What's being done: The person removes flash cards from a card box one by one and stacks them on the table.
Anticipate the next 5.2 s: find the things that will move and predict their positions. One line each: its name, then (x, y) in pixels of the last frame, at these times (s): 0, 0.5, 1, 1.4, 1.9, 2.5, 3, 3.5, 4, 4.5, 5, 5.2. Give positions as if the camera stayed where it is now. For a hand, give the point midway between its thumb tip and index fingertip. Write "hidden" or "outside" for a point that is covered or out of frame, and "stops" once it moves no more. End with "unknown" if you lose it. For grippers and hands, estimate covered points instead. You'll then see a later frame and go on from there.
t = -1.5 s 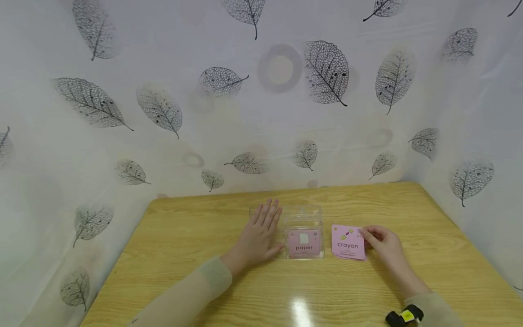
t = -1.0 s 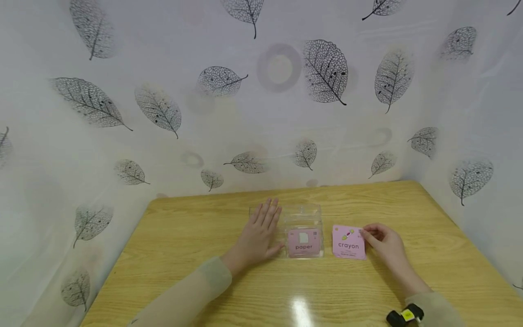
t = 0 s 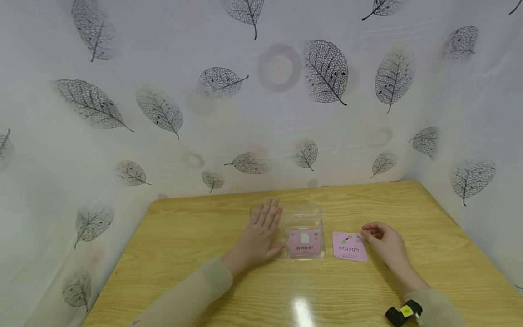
right hand: (364, 232) (363, 230) (361, 227) (356, 225) (352, 225) (344, 225) (336, 226) (329, 228) (326, 230) (321, 232) stops

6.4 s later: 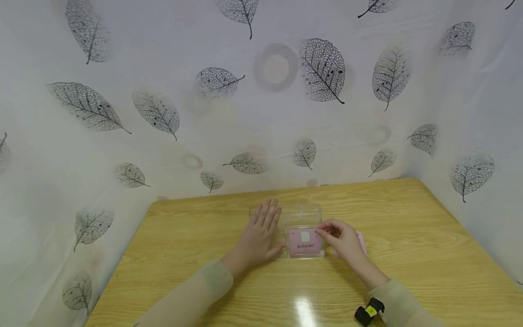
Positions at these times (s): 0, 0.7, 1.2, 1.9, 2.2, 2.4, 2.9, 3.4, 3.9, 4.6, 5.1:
pink paper flash card: (306, 242) (307, 241) (308, 239) (308, 235) (310, 234) (311, 233) (315, 232) (319, 232) (325, 233) (334, 234) (340, 234)
right hand: (318, 231) (317, 229) (319, 227) (322, 224) (323, 221) (325, 221) (328, 220) (332, 220) (338, 220) (346, 221) (354, 222)

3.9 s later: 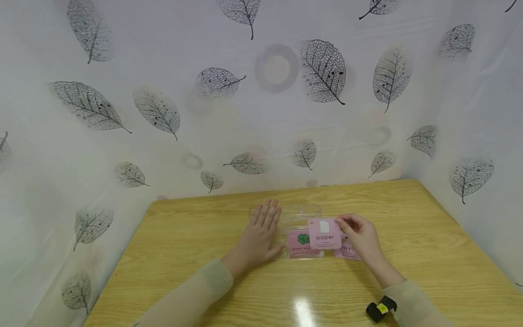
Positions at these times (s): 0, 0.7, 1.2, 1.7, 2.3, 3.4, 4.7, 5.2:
pink paper flash card: (324, 233) (334, 235) (341, 235) (345, 237) (349, 240) (351, 243) (348, 247) (348, 247)
right hand: (338, 220) (346, 222) (354, 223) (358, 223) (363, 227) (364, 231) (365, 227) (364, 225)

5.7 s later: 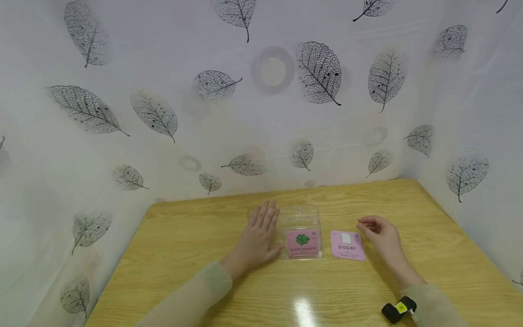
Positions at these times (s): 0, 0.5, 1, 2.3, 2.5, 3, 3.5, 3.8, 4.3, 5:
right hand: (359, 224) (354, 224) (349, 224) (332, 228) (330, 229) (325, 231) (322, 233) (320, 233) stops

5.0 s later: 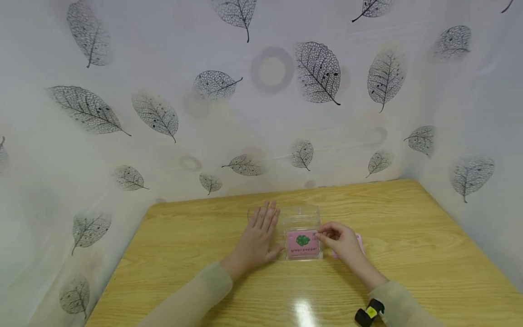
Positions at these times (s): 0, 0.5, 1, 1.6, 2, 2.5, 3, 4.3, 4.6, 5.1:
pink green pepper flash card: (303, 244) (304, 241) (304, 241) (305, 241) (305, 240) (307, 238) (307, 235) (311, 230) (313, 229) (316, 230)
right hand: (318, 235) (318, 232) (317, 233) (318, 231) (318, 230) (319, 228) (321, 225) (324, 220) stops

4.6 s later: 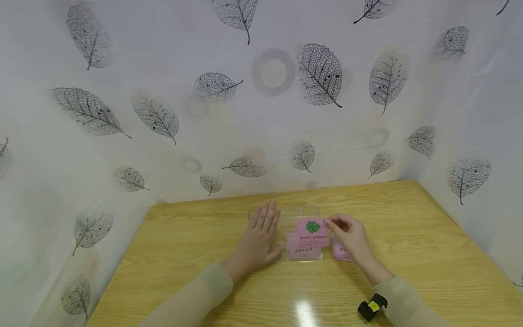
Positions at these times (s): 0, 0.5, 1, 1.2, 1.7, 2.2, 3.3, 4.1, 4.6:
pink green pepper flash card: (313, 233) (317, 234) (320, 235) (322, 235) (326, 235) (332, 236) (344, 237) (346, 241) (346, 243)
right hand: (326, 222) (329, 223) (332, 223) (334, 223) (338, 224) (344, 224) (356, 226) (360, 230) (360, 233)

